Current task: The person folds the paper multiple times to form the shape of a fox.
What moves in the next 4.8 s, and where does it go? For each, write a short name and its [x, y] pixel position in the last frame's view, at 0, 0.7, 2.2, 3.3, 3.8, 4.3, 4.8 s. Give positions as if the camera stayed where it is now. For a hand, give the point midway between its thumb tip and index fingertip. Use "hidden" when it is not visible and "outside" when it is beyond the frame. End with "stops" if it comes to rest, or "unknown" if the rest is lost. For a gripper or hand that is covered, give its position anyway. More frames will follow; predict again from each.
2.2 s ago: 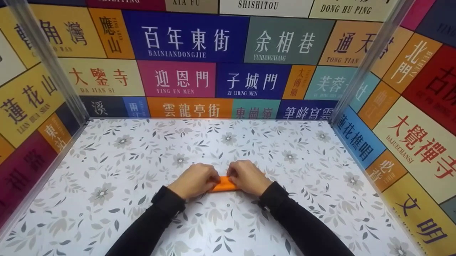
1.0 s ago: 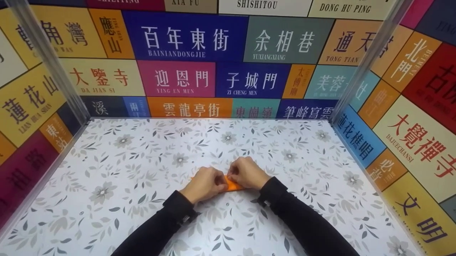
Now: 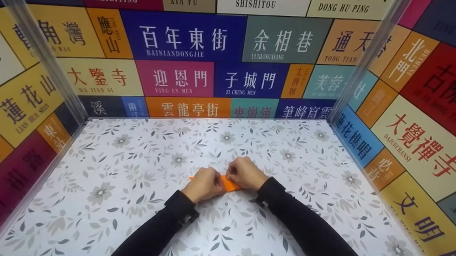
left hand: [225, 184] [220, 187] [212, 187] [226, 186] stops
right hand: [234, 173] [234, 173] [233, 173] [233, 174] [234, 173] [233, 186] [233, 186]

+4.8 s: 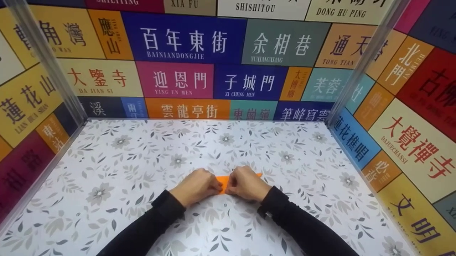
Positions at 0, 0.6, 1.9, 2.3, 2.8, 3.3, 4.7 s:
orange folded paper: [223, 183] [228, 184] [232, 184] [232, 184] [231, 184] [228, 184] [227, 184]
left hand: [225, 187] [225, 187] [226, 187] [226, 187] [226, 187] [226, 186] [227, 173]
right hand: [232, 188] [242, 186] [255, 185] [254, 185] [246, 178] [239, 176] [238, 177]

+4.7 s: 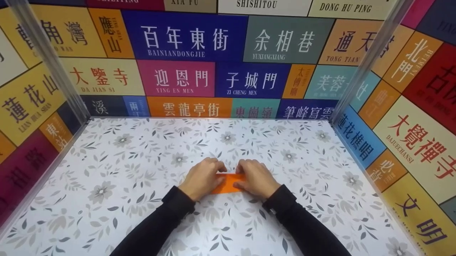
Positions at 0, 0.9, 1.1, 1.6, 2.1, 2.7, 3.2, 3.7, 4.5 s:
orange folded paper: [228, 183] [229, 183] [229, 180] [227, 161] [229, 151] [232, 153] [234, 157] [234, 161] [234, 161]
left hand: [228, 172] [231, 173] [230, 170] [224, 157] [227, 147] [232, 148] [234, 155] [235, 158] [235, 161]
right hand: [239, 176] [240, 174] [241, 168] [252, 143] [253, 141] [242, 154] [245, 157] [244, 158] [248, 150]

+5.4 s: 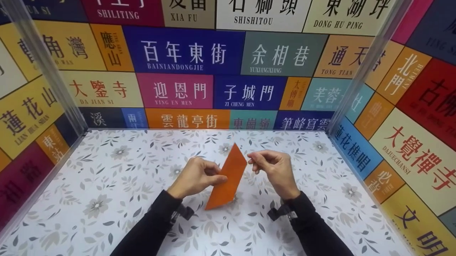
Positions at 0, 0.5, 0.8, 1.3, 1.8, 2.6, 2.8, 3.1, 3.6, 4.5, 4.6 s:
orange folded paper: [230, 177] [229, 174] [227, 173] [227, 172] [223, 175] [222, 189] [222, 192] [223, 195] [224, 196] stops
left hand: [230, 176] [229, 173] [229, 171] [228, 170] [225, 171] [225, 181] [226, 184] [228, 187] [227, 186] [220, 179] [222, 179]
right hand: [254, 153] [253, 153] [252, 154] [252, 154] [252, 151] [249, 164] [247, 171] [248, 178] [251, 182] [254, 183] [255, 182]

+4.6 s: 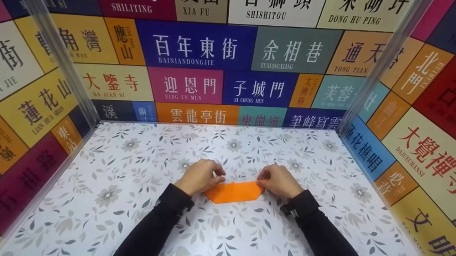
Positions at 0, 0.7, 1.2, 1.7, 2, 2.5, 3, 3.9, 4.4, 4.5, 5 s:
left hand: [229, 174] [237, 191] stops
right hand: [262, 179] [265, 178] [267, 181] [268, 181] [268, 181] [266, 177] [259, 189] [248, 197] [244, 202] stops

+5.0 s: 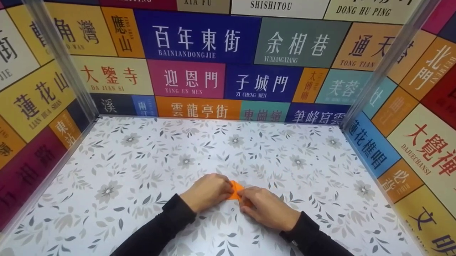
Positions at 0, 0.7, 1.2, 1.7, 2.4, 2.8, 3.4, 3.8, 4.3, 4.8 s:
right hand: [244, 199] [244, 200] [244, 203] [246, 201] [250, 182] [246, 180] [247, 180] [247, 181] [247, 180] [250, 183]

